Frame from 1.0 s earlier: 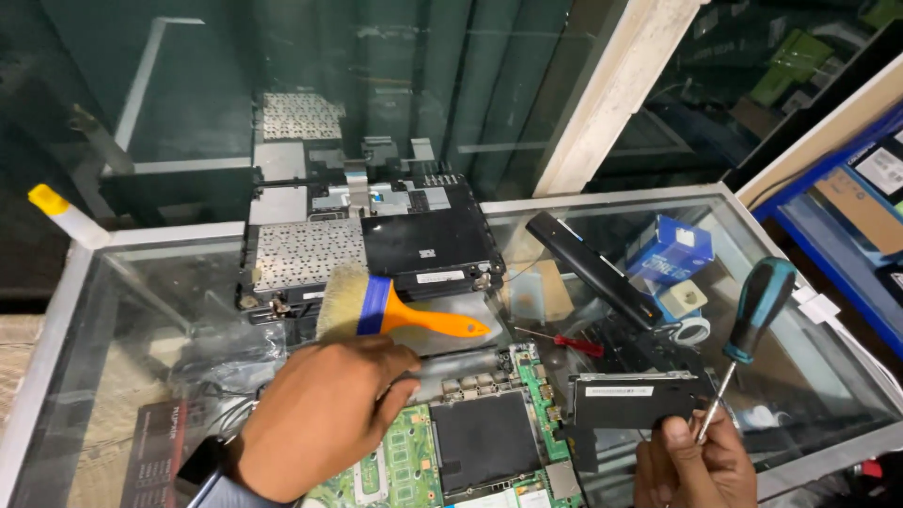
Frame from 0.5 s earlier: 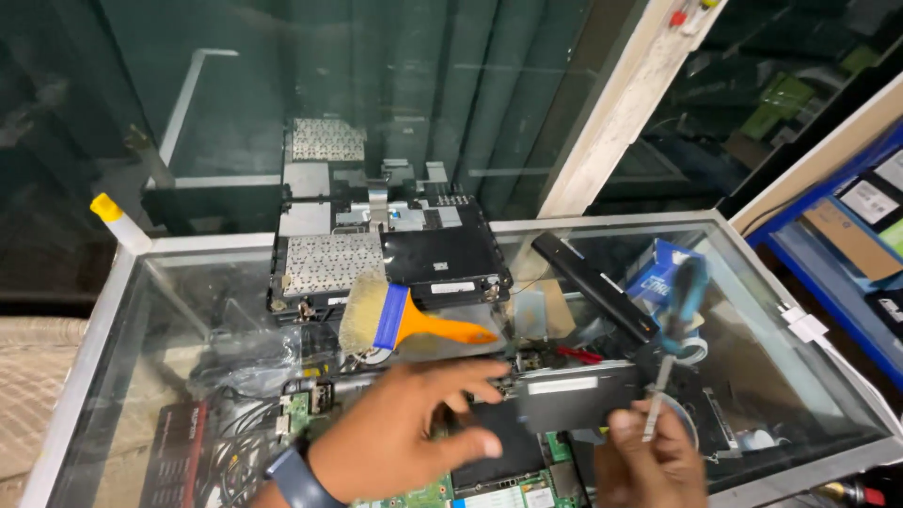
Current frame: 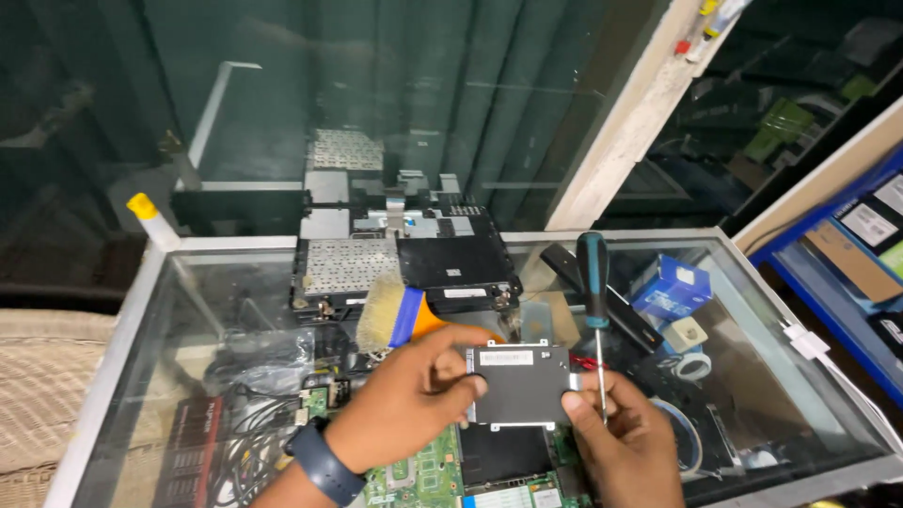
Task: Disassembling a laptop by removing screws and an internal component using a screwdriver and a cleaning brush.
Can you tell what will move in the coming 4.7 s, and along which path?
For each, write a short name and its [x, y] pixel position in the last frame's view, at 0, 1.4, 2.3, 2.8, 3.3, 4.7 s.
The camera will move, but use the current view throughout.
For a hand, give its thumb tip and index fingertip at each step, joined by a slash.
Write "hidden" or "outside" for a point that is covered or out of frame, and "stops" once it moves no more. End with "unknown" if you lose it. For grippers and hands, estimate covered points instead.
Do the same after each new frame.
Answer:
black 2.5-inch drive in caddy: [521, 385] [349, 285] [346, 283] [342, 283] [347, 274] [347, 274]
long screwdriver with teal and black handle: [598, 333] [658, 304] [690, 271] [672, 282] [642, 244] [671, 271]
left hand: [482, 383]/[491, 346] [358, 318]/[319, 279] [356, 304]/[332, 256] [355, 306]/[332, 261] [388, 313]/[384, 264] [454, 409]/[439, 409]
right hand: [569, 397]/[574, 387] [648, 324]/[622, 313] [636, 301]/[618, 304] [609, 316]/[594, 300] [582, 327]/[555, 320] [583, 335]/[564, 331]

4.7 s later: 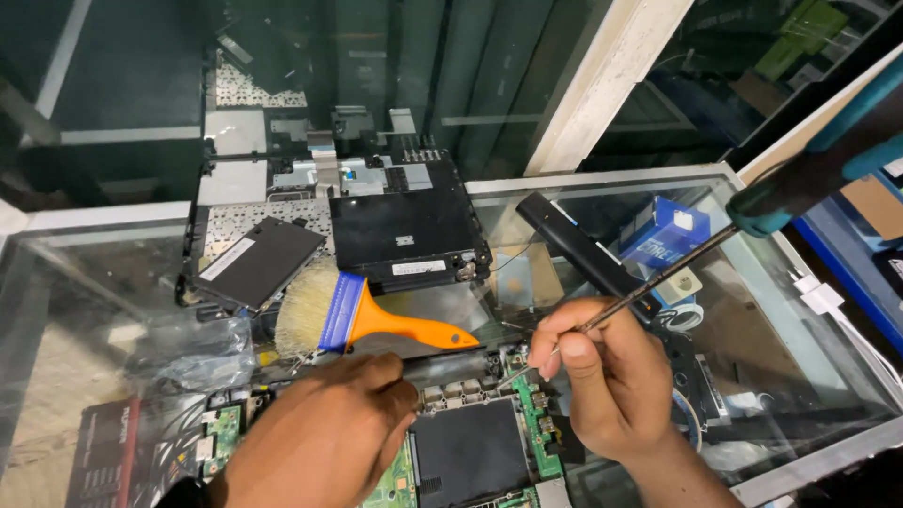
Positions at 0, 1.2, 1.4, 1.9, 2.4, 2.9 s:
long screwdriver with teal and black handle: [704, 248] [705, 217] [691, 214] [677, 222] [645, 240] [636, 274]
left hand: [412, 419]/[395, 417] outside outside [361, 506]/[416, 507] [368, 468]/[418, 462] outside
right hand: [575, 341]/[548, 329] [581, 319]/[560, 310] [574, 322]/[554, 306] [563, 331]/[547, 315] [560, 319]/[551, 305] [574, 311]/[569, 297]

